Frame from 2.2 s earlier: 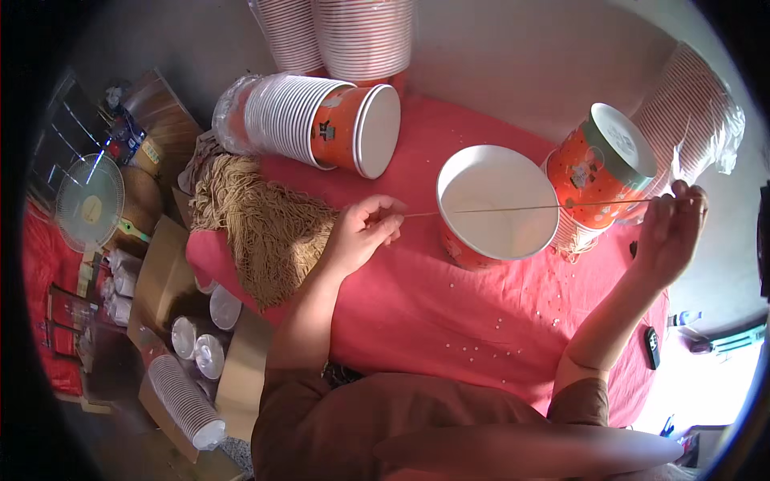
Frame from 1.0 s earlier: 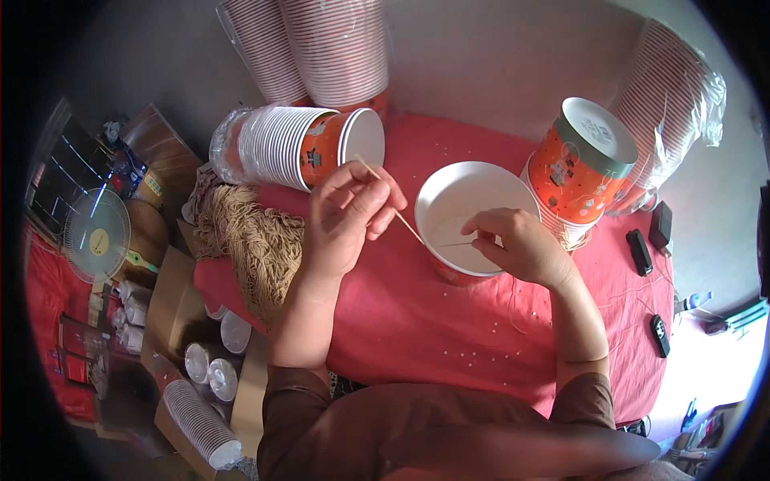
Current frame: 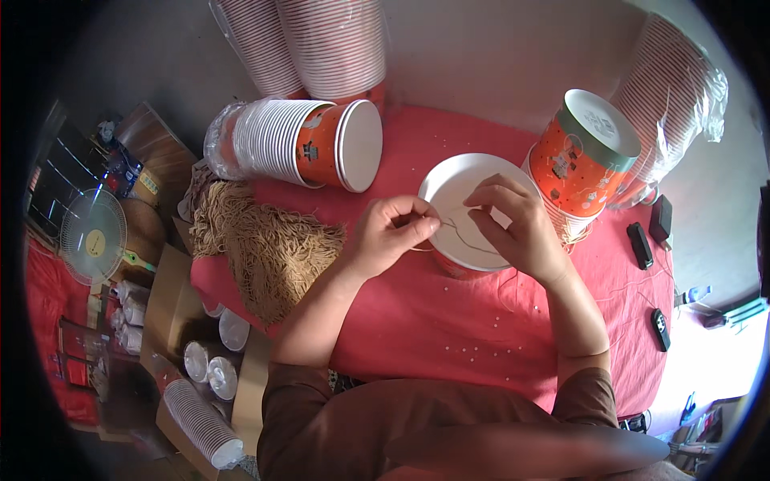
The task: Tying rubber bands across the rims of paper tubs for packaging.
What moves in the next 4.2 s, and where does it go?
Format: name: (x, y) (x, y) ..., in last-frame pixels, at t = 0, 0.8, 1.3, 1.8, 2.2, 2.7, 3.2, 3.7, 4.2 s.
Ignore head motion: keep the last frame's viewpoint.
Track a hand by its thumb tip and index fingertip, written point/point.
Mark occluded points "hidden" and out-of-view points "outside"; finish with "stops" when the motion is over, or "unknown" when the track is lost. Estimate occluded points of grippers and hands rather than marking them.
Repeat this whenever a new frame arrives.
tan elastic band: (458, 234) (467, 235) (454, 251) (449, 253) (452, 254) (452, 257) (444, 245) (446, 232) (457, 227)
left hand: (436, 224)/(440, 224) (440, 233)/(443, 232) (445, 240)/(449, 237) (446, 244)/(445, 236) (446, 241)/(449, 236) (446, 252)/(447, 246) (438, 227)/(441, 224) (433, 221)/(443, 221) (437, 221)/(439, 219)
right hand: (475, 215)/(473, 202) (477, 232)/(480, 226) (463, 238)/(467, 232) (464, 239)/(463, 234) (461, 242)/(462, 242) (455, 246)/(463, 237) (452, 239)/(453, 232) (455, 238)/(457, 225) (468, 231)/(472, 221)

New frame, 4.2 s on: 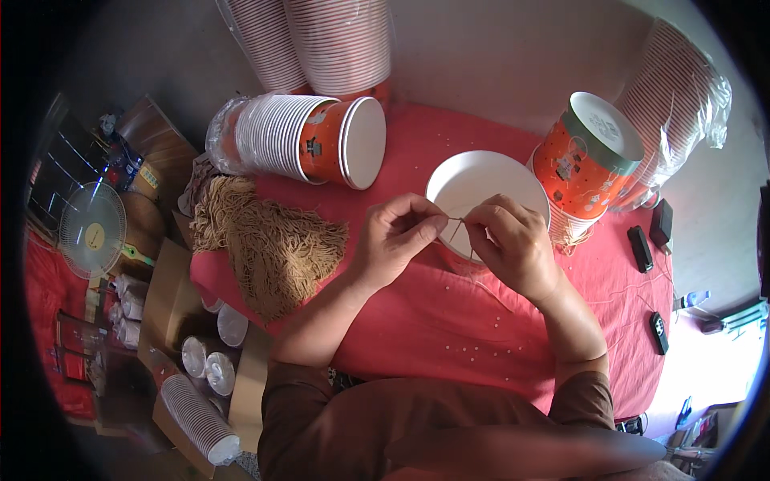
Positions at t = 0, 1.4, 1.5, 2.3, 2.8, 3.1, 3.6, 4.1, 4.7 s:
orange paper tub with green base: (486, 210) (486, 210) (486, 210) (471, 187) (446, 174) (450, 180) (443, 183) (447, 184) (452, 179)
tan elastic band: (460, 226) (498, 209) (498, 209) (488, 169) (476, 183) (458, 170) (447, 184) (453, 181) (454, 199)
left hand: (440, 219)/(442, 218) (442, 243)/(440, 237) (442, 243)/(440, 237) (403, 201)/(410, 185) (445, 217)/(445, 205) (427, 204)/(430, 197) (436, 227)/(440, 216) (435, 227)/(439, 216) (475, 266)/(478, 251)
right hand: (470, 231)/(475, 221) (552, 187)/(553, 175) (557, 181)/(559, 172) (571, 187)/(572, 180) (527, 184)/(517, 174) (499, 205)/(494, 190) (482, 216)/(481, 207) (483, 219)/(484, 210) (491, 230)/(476, 222)

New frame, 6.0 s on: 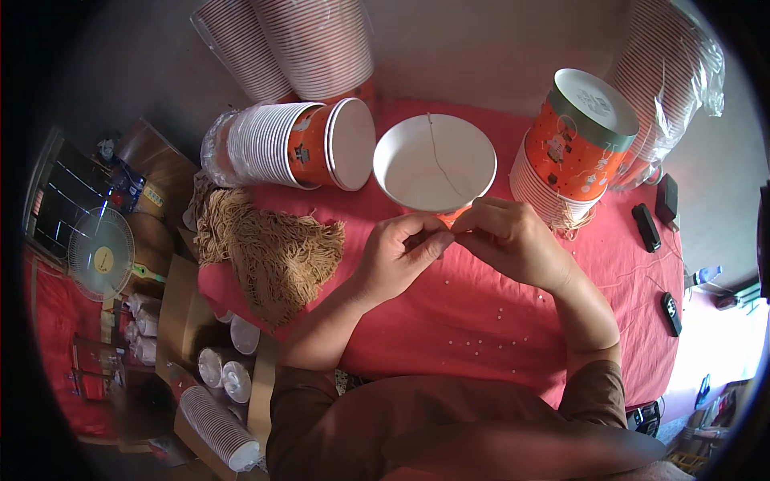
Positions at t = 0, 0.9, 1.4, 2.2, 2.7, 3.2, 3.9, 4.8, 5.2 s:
orange paper tub with green base: (434, 172) (444, 170) (479, 163) (485, 173) (485, 183) (486, 180) (479, 183) stops
tan elastic band: (445, 177) (441, 175) (488, 153) (489, 166) (495, 174) (498, 169) (472, 205) (489, 165) (495, 164)
left hand: (448, 240)/(448, 237) (429, 223)/(434, 210) (436, 240)/(447, 222) (443, 241)/(444, 231) (427, 223)/(429, 215) (454, 230)/(447, 221) (406, 186)/(408, 183) (443, 213)/(450, 215) (447, 220)/(453, 217)
right hand: (461, 243)/(458, 226) (482, 209)/(481, 203) (473, 231)/(483, 228) (468, 242)/(469, 233) (468, 244)/(464, 229) (465, 236)/(461, 222) (494, 198)/(491, 189) (473, 214)/(474, 201) (468, 224)/(471, 209)

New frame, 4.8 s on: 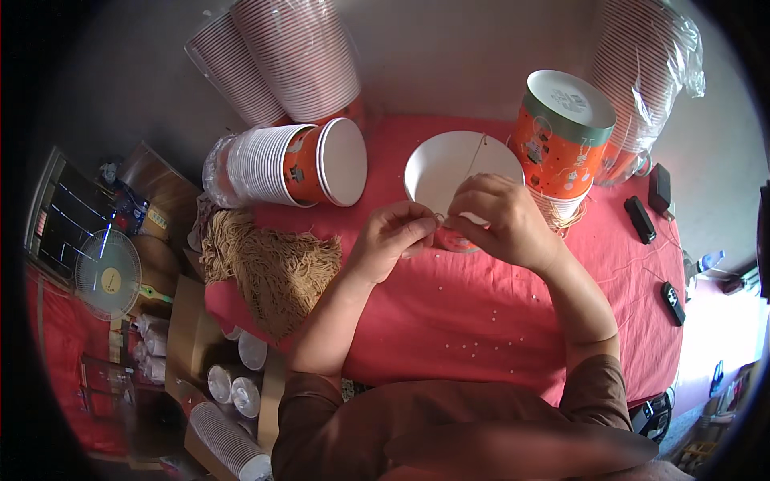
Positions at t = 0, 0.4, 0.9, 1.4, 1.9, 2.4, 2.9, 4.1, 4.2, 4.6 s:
tan elastic band: (469, 172) (475, 171) (472, 171) (473, 170) (472, 171) (475, 166) (471, 168) (480, 176) (482, 176) (466, 196)
left hand: (429, 221)/(436, 222) (433, 228)/(439, 224) (427, 224)/(433, 218) (440, 233)/(442, 224) (439, 231)/(440, 224) (430, 224)/(431, 222) (424, 217)/(429, 218) (437, 231)/(433, 223) (436, 233)/(432, 226) (432, 223)/(428, 217)
right hand: (456, 220)/(456, 208) (452, 229)/(454, 216) (461, 230)/(461, 221) (454, 231)/(452, 219) (459, 227)/(457, 227) (449, 229)/(454, 217) (444, 235)/(444, 220) (453, 230)/(449, 218) (455, 230)/(450, 218) (484, 199)/(483, 187)

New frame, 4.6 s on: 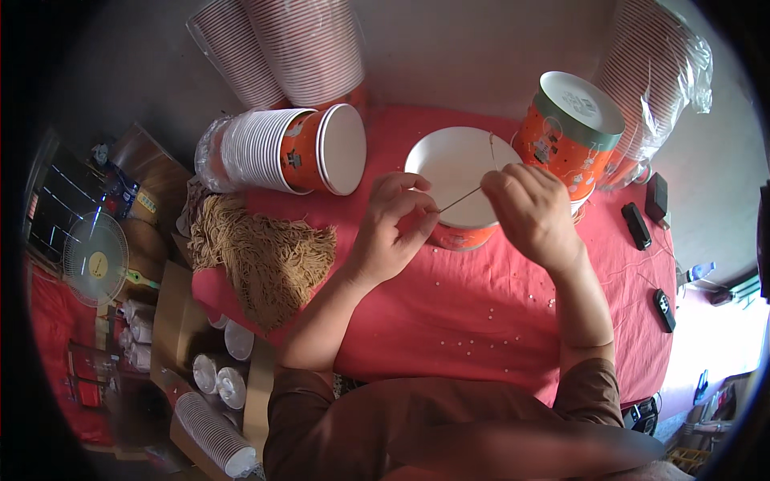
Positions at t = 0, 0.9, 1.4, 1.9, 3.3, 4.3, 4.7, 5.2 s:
orange paper tub with green base: (463, 188) (453, 197) (487, 210) (598, 78) (572, 135) stops
tan elastic band: (474, 191) (438, 157) hidden hidden hidden hidden hidden hidden
orange paper tub with green base: (333, 149) (333, 149) (333, 149) (333, 149) (338, 146) (339, 144) (346, 143) (406, 154)
left hand: (436, 216)/(433, 210) (408, 197)/(402, 188) (389, 174)/(399, 173) (397, 181)/(402, 181) (332, 163)/(323, 150) (343, 167)/(332, 139) (350, 176)/(339, 140) (340, 177)/(337, 149)
right hand: (493, 195)/(493, 183) (528, 203)/(535, 183) (551, 169)/(538, 139) (668, 50)/(657, 40) (615, 96)/(612, 110) (355, 174)/(353, 167) (360, 187)/(363, 179) (448, 178)/(447, 166)

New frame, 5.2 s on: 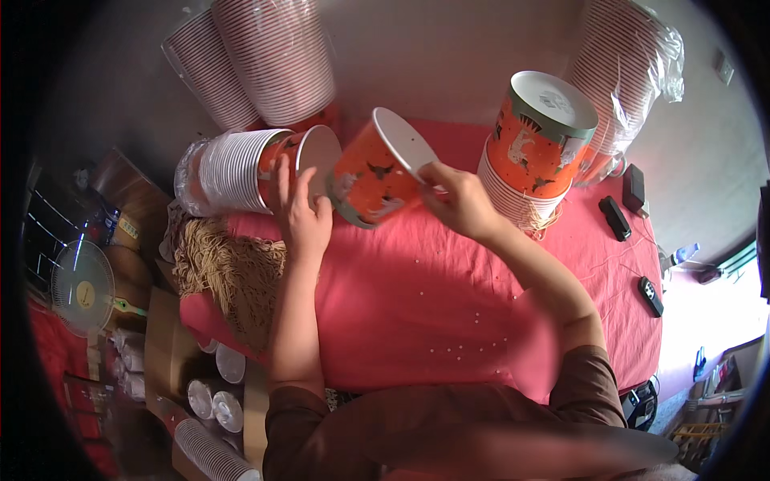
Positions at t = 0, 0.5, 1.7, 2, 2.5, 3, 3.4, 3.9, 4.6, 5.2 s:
orange paper tub with green base: (380, 170) (423, 212) (441, 200) (441, 200) (434, 197) (437, 201) (435, 201) (441, 200) stops
tan elastic band: hidden hidden hidden hidden (282, 243) (283, 237) (342, 232) (407, 257) (408, 258) (419, 247)
left hand: (317, 196)/(313, 169) (384, 209)/(369, 174) (288, 229)/(287, 225) (290, 236)/(284, 233) (291, 231)/(287, 233) (322, 226)/(319, 225) (376, 224)/(370, 222) (419, 256)/(413, 248) (422, 263)/(411, 249) (423, 256)/(410, 247)
right hand: (422, 189)/(421, 178) (473, 204)/(464, 194) (438, 245)/(448, 241) (444, 247)/(446, 242) (427, 247)/(437, 242) (442, 261)/(442, 254) (438, 261)/(443, 255) (436, 256)/(436, 240) (444, 266)/(428, 240) (433, 243)/(426, 242)

